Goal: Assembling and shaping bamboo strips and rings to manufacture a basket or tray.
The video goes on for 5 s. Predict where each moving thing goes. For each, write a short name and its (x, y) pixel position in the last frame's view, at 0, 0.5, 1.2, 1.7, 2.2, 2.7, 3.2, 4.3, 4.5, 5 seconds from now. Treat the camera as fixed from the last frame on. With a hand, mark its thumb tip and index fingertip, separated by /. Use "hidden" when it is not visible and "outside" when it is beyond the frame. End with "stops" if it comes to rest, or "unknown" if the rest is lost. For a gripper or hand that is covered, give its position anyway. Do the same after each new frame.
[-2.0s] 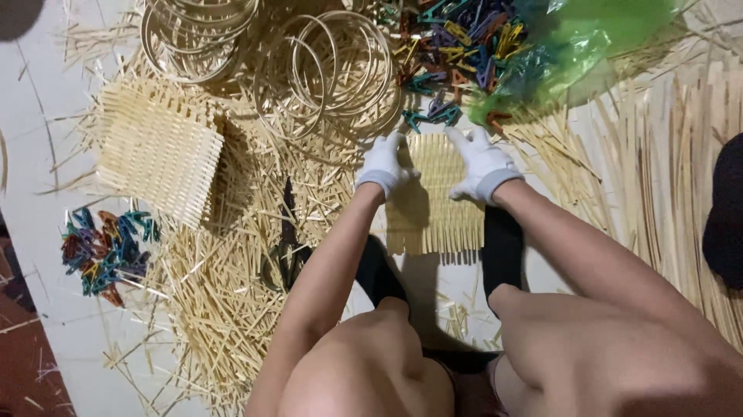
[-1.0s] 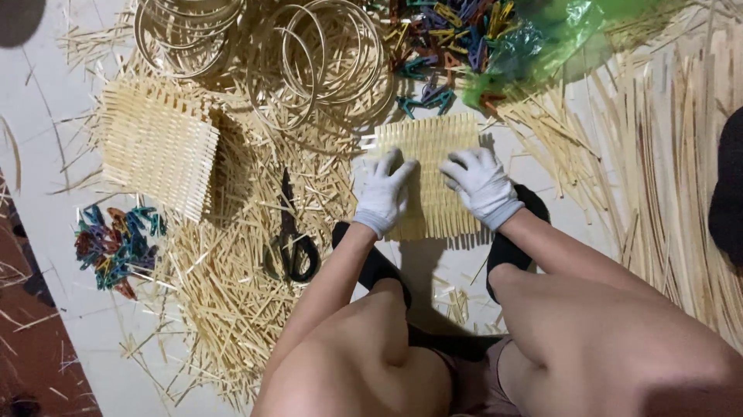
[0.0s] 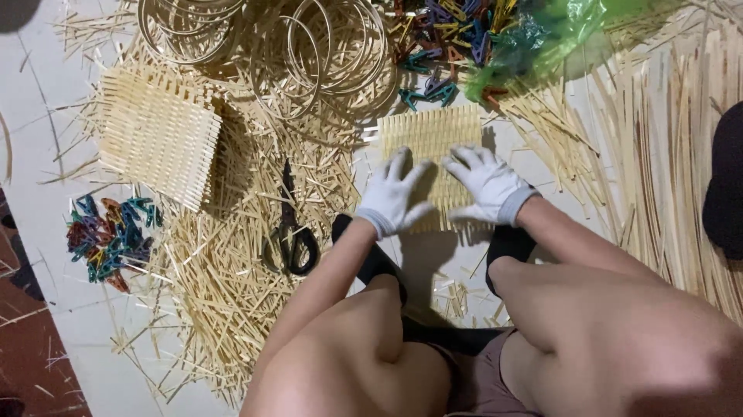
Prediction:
woven bamboo mat: (432, 169) (426, 159) (432, 168) (433, 162) (433, 172) (431, 169) (433, 163) (425, 154) (423, 150) (432, 158)
bamboo ring: (286, 71) (286, 71) (286, 71) (286, 71) (286, 71) (286, 71) (329, 104) (427, 164) (426, 160) (429, 154)
left hand: (424, 211)/(425, 159) (437, 212)/(436, 172) (441, 215)/(440, 172) (403, 179)/(400, 159) (403, 178)/(390, 169) (363, 139)/(349, 125) (332, 147)/(334, 147) (385, 168)/(379, 159) (385, 165)/(378, 155) (385, 155)/(381, 149)
right hand: (454, 218)/(444, 161) (436, 211)/(440, 165) (409, 146)/(409, 121) (459, 171)/(485, 150) (460, 177)/(477, 163) (464, 185)/(435, 170) (461, 167)/(449, 155) (466, 146)/(467, 131) (465, 145)/(465, 130) (464, 137)/(464, 122)

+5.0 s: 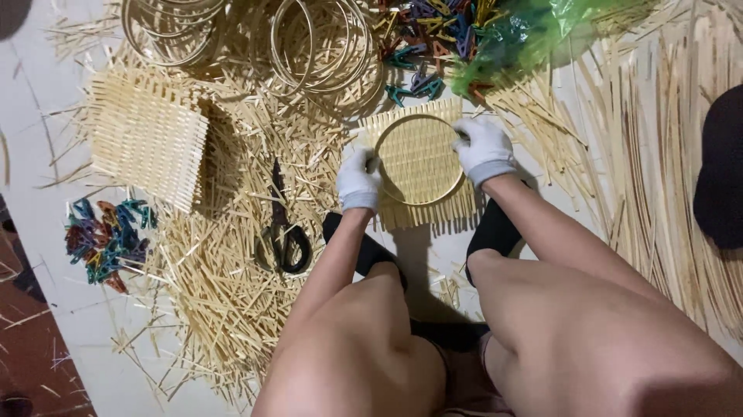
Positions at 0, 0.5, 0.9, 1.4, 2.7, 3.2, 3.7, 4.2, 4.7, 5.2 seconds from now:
woven bamboo mat: (419, 166) (425, 203) (425, 203) (425, 203) (416, 202) (422, 203) (422, 204) (433, 209) (435, 194) (424, 200)
bamboo ring: (419, 160) (423, 183) (424, 198) (427, 199) (420, 195) (424, 196) (425, 197) (431, 204) (441, 195) (427, 203)
left hand: (377, 161)/(373, 155) (383, 179)/(379, 158) (387, 197)/(384, 175) (395, 181)/(391, 170) (404, 155)/(406, 148) (391, 166)/(395, 160) (398, 173)/(385, 162) (441, 240)/(443, 253) (399, 183)/(397, 185) (404, 174)/(389, 153)
right hand: (454, 142)/(454, 127) (458, 169)/(462, 155) (464, 185)/(464, 171) (449, 171)/(454, 162) (413, 141)/(422, 149) (410, 148)/(418, 153) (405, 151)/(411, 151) (373, 186)/(384, 185) (466, 154)/(467, 157) (426, 165)/(422, 156)

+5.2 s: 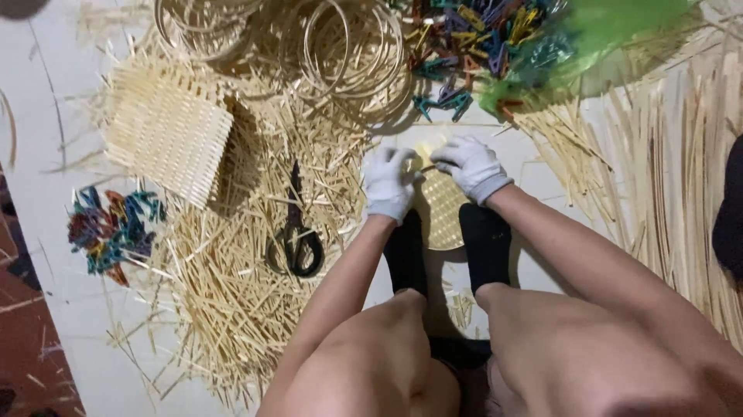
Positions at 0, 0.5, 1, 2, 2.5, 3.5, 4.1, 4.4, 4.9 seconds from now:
woven bamboo mat: (441, 203) (437, 211) (432, 212) (436, 208) (464, 240) (440, 220) (439, 222) (431, 215) (443, 225)
bamboo ring: (442, 206) (438, 210) (434, 209) (436, 206) (464, 241) (441, 222) (439, 224) (431, 216) (441, 225)
left hand: (418, 175)/(404, 152) (415, 173)/(416, 166) (410, 173)/(412, 170) (404, 188)/(407, 175) (282, 273)/(285, 261) (406, 214)/(402, 214) (406, 217)/(398, 216) (394, 211)/(389, 204) (406, 214)/(418, 209)
right hand: (441, 167)/(437, 157) (432, 168)/(429, 161) (422, 163)/(429, 166) (406, 167)/(417, 169) (567, 304)/(545, 267) (467, 188)/(468, 195) (469, 186)/(466, 198) (471, 182)/(470, 184) (484, 289)/(479, 226)

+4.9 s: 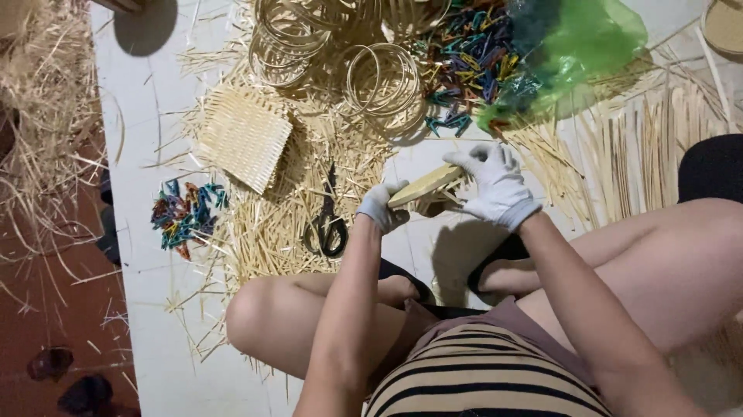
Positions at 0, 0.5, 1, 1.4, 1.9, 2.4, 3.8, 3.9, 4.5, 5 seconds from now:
woven bamboo mat: (427, 185) (446, 174) (448, 182) (438, 168) (452, 183) (451, 174) (434, 149) (435, 151) (459, 166) (450, 174)
bamboo ring: (426, 185) (442, 178) (448, 186) (434, 173) (452, 188) (449, 177) (437, 158) (438, 160) (464, 169) (451, 177)
round wooden mold with block handle: (434, 203) (446, 197) (445, 202) (444, 184) (447, 189) (445, 180) (424, 178) (425, 179) (453, 173) (445, 178)
left hand: (400, 183)/(410, 181) (422, 202)/(402, 161) (412, 178)/(417, 157) (408, 194)/(393, 162) (388, 195)/(365, 152) (377, 199)/(351, 156) (382, 161)/(373, 146) (384, 160)/(376, 149) (342, 142)/(342, 142) (218, 231)/(230, 247)
right hand: (449, 210)/(446, 157) (467, 168)/(468, 149) (458, 204)/(485, 147) (421, 197)/(450, 152) (438, 197)/(451, 158) (436, 185)/(448, 147) (428, 189)/(395, 148) (423, 194)/(395, 152) (452, 192)/(436, 145) (433, 194)/(441, 157)

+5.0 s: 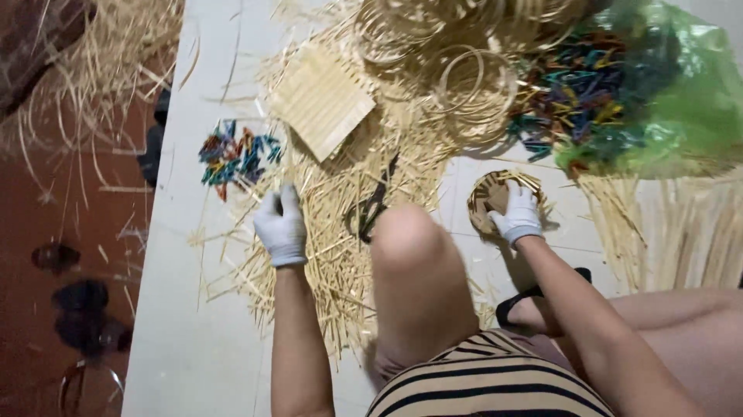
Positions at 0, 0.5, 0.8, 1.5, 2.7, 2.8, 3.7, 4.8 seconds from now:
woven bamboo mat: (506, 200) (501, 192) (501, 192) (500, 208) (589, 192) (589, 193) (558, 195) hidden
bamboo ring: (506, 204) (499, 194) (499, 194) (499, 211) (587, 196) (588, 197) (562, 200) hidden
round wooden mold with block handle: (500, 203) (498, 193) (498, 193) (498, 210) (581, 173) (582, 173) (547, 182) (538, 182)
large black scissors: (376, 200) (376, 200) (376, 200) (380, 217) (498, 235) (487, 239) (494, 236) (489, 225)
left hand: (289, 184)/(293, 203) (361, 208)/(357, 201) (360, 209)/(346, 198) (386, 238)/(369, 238) (479, 248)/(469, 231) (480, 257)/(461, 240) (493, 249)/(472, 251) (487, 240)/(470, 248)
right hand: (489, 215)/(509, 181) (514, 236)/(516, 219) (515, 247)/(516, 235) (530, 239)/(516, 224) (616, 214)/(624, 184) (619, 216)/(626, 187) (585, 214)/(587, 191) (512, 137)/(512, 91)

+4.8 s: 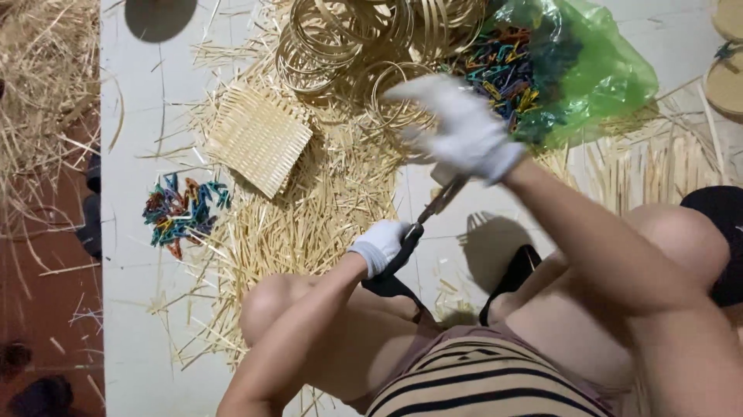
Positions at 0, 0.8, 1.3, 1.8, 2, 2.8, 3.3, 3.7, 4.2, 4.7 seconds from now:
woven bamboo mat: hidden (496, 116) (494, 130) (481, 129) (466, 133) (484, 128) (475, 122) (476, 114) (471, 127) (466, 123)
bamboo ring: hidden (503, 125) (502, 135) (487, 135) (473, 137) (489, 133) (480, 126) (480, 121) (477, 132) (471, 127)
round wooden mold with block handle: (447, 173) (463, 132) (468, 145) (460, 147) (448, 151) (461, 134) (453, 129) (452, 121) (447, 131) (444, 130)
large black scissors: (420, 221) (449, 202) (452, 208) (445, 206) (441, 203) (437, 204) (440, 201) (435, 199) stops
left hand: (421, 234)/(409, 246) (442, 221)/(432, 212) (444, 235)/(440, 229) (445, 236)/(437, 233) (438, 227)/(432, 228) (434, 221)/(425, 225) (434, 235)/(431, 222) (432, 226)/(427, 224) (434, 219)/(428, 206) (432, 216)/(423, 217)
right hand: (406, 136)/(396, 97) (502, 71)/(490, 78) (510, 84)/(502, 95) (501, 82)/(492, 105) (480, 88)/(473, 112) (499, 80)/(494, 93) (494, 73)/(483, 93) (494, 59)/(482, 75) (492, 65)/(476, 77) (483, 76)/(469, 98)

